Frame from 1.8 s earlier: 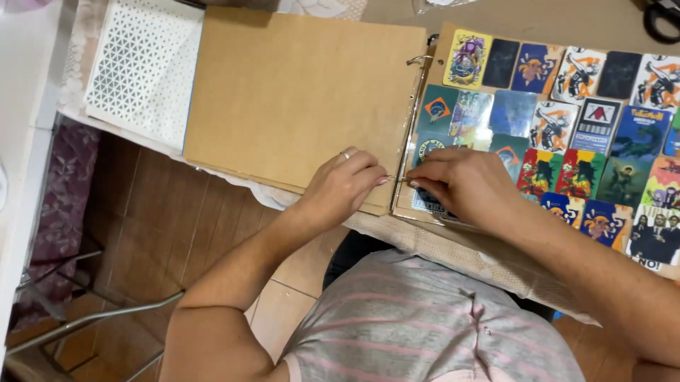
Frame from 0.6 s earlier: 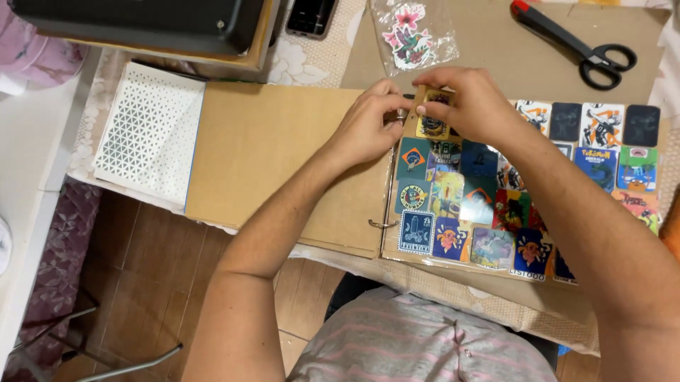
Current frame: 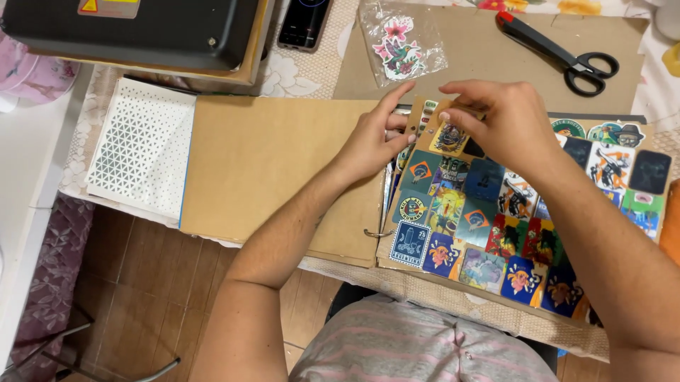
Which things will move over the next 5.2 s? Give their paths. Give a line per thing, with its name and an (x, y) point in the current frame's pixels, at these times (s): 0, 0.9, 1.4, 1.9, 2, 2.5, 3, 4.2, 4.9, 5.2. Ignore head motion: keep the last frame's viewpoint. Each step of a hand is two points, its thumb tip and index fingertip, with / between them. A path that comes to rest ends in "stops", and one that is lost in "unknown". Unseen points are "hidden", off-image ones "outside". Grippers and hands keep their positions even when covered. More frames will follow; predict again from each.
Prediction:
red and black utility knife: (537, 41) (540, 39) (500, 88) (479, 142) (473, 151) (494, 126) (485, 135) (480, 139) (570, 123) (598, 128)
kraft page of rectangular stickers: (526, 218) (520, 237) (520, 237) (520, 237) (520, 237) (520, 237) (520, 237) (520, 237) (520, 237) (525, 237)
left hand: (415, 135)/(413, 81) (410, 130)/(397, 94) (412, 129)/(399, 94) (410, 132)/(395, 91) (410, 132)/(395, 91) (408, 134)/(393, 91) (408, 133)/(394, 92) (408, 132)/(384, 81) (418, 140)/(405, 89) (449, 160)/(420, 139)
right hand: (446, 117)/(442, 91) (532, 46)/(538, 35) (455, 119)/(477, 91) (436, 133)/(451, 133) (433, 140)/(440, 140) (436, 129)/(444, 120) (431, 134)/(437, 125) (429, 135)/(433, 129) (493, 115)/(505, 109) (511, 125)/(525, 118)

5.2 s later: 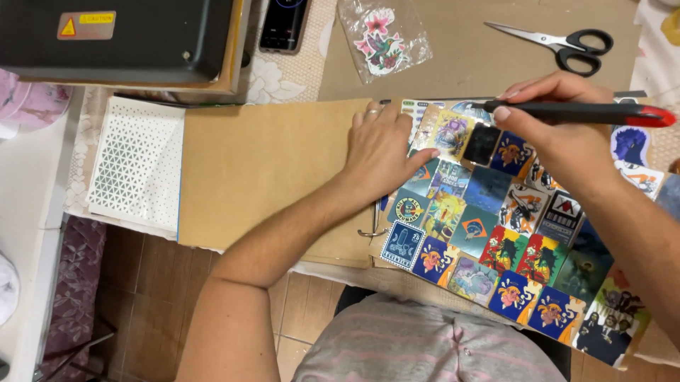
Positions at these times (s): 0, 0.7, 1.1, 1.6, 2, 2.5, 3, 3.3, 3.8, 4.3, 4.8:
red and black utility knife: (579, 112) (526, 151) (506, 156) (499, 160) (499, 160) (529, 31) (475, 42) stops
left hand: (435, 154)/(405, 135) (438, 139)/(436, 131) (432, 138)/(435, 129) (428, 137)/(430, 127) (429, 136)/(430, 125) (432, 135)/(430, 131) (361, 129)/(367, 118) (372, 129)/(371, 126) (371, 129)/(368, 128) stops
right hand: (492, 114)/(506, 107) (463, 139)/(471, 135) (452, 140)/(456, 134) (446, 140)/(451, 135) (447, 140)/(451, 137) (490, 69)/(507, 52) (416, 99)/(410, 89) (391, 119)/(387, 114) (380, 124)/(387, 119) (409, 119)/(393, 76) (380, 109)/(384, 105)

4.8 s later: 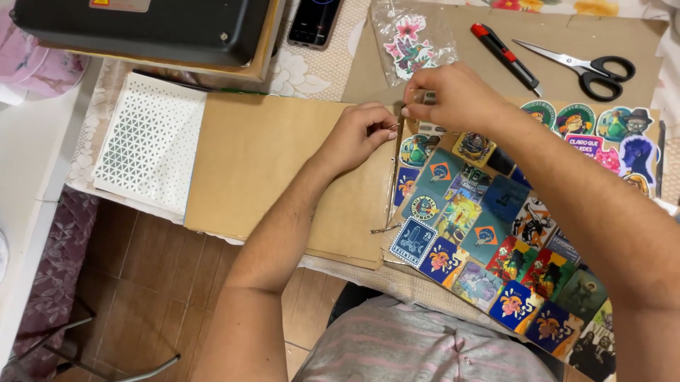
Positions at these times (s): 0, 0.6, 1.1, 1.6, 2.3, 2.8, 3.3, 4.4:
kraft page of rectangular stickers: (525, 242) (525, 242) (525, 242) (525, 242) (525, 242) (525, 242) (525, 242) (530, 184)
left hand: (395, 132)/(392, 133) (393, 132)/(393, 130) (399, 124)/(399, 126) (407, 127)/(408, 118) (399, 118)/(396, 93) (406, 123)/(406, 91) (414, 106)/(416, 95) (395, 126)/(395, 127)
right hand: (407, 111)/(411, 107) (401, 114)/(402, 101) (403, 108)/(405, 95) (409, 123)/(406, 87) (411, 116)/(405, 83) (411, 114)/(416, 83) (453, 104)/(459, 82) (409, 109)/(407, 107)

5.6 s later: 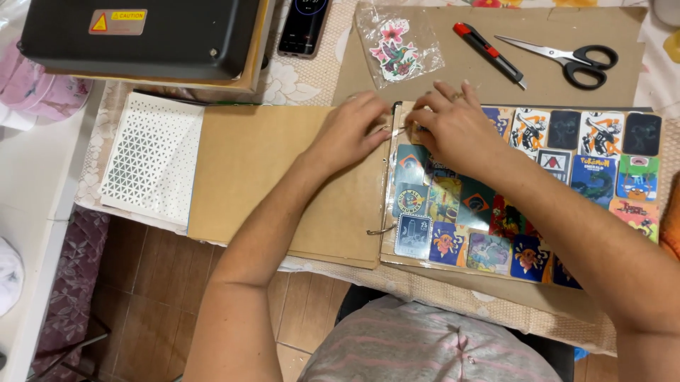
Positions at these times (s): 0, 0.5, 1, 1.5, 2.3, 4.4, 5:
ring-bound sticker album with black cover: (388, 186) (388, 186) (388, 186) (388, 186) (389, 192) (506, 232) (534, 202)
kraft page of rectangular stickers: (521, 194) (521, 194) (521, 194) (521, 194) (519, 197) (630, 185) hidden
left hand: (389, 136)/(392, 117) (384, 131)/(379, 132) (387, 136)/(385, 133) (391, 132)/(394, 122) (206, 183)/(195, 209) (307, 216)/(218, 227) (641, 345)/outside
right hand: (419, 137)/(414, 122) (397, 124)/(403, 131) (397, 133)/(402, 135) (407, 135)/(408, 121) (607, 179)/(654, 135) outside outside/(657, 243)

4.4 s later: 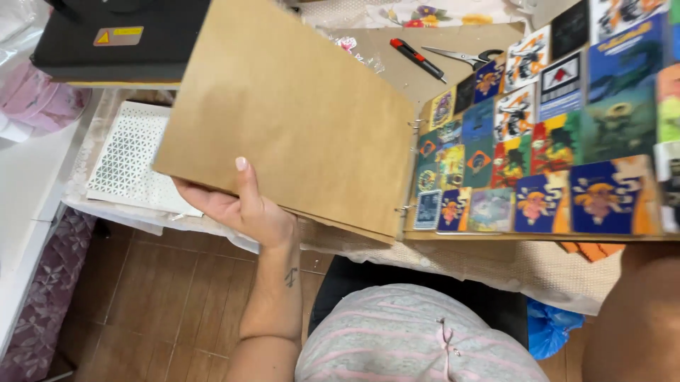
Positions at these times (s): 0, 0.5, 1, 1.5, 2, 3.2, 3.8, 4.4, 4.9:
ring-bound sticker album with black cover: (409, 164) (437, 147) (445, 161) (436, 149) (453, 166) (451, 134) (336, 148) (319, 174) (320, 171)
left hand: (247, 153)/(172, 158) (504, 232)/(521, 220) (382, 216)/(397, 190) (321, 193)/(325, 190) (323, 197)/(331, 189) (356, 102)/(356, 99) (131, 172)/(160, 168) (119, 235)/(110, 227) (149, 205)/(150, 209)
right hand: (637, 214)/(652, 184) (559, 217)/(550, 190) (536, 185)/(525, 176) (547, 190)/(535, 170) (576, 198)/(573, 195) (560, 164)/(544, 134) (342, 164)/(338, 124) (324, 136)/(328, 129) (330, 124)/(336, 118)

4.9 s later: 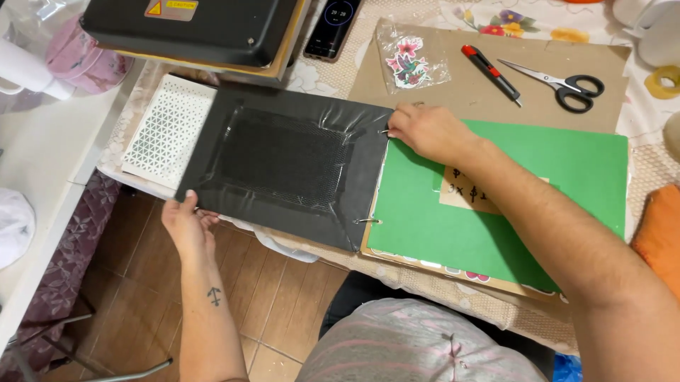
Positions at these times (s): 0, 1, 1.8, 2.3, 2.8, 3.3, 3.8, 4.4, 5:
left hand: (189, 191)/(190, 195) (387, 126)/(383, 125) (381, 132)/(386, 129) (378, 139)/(382, 107) (380, 137)/(394, 117) (383, 143)/(393, 118) (394, 139)/(390, 113) (381, 142)/(389, 137) (379, 139)/(388, 136)
right hand: (391, 133)/(400, 126) (419, 131)/(423, 104) (400, 143)/(402, 137) (401, 135)/(402, 131) (398, 134)/(400, 133) (400, 137)/(399, 121) (410, 134)/(413, 106) (405, 145)/(404, 142) (404, 144)/(405, 140)

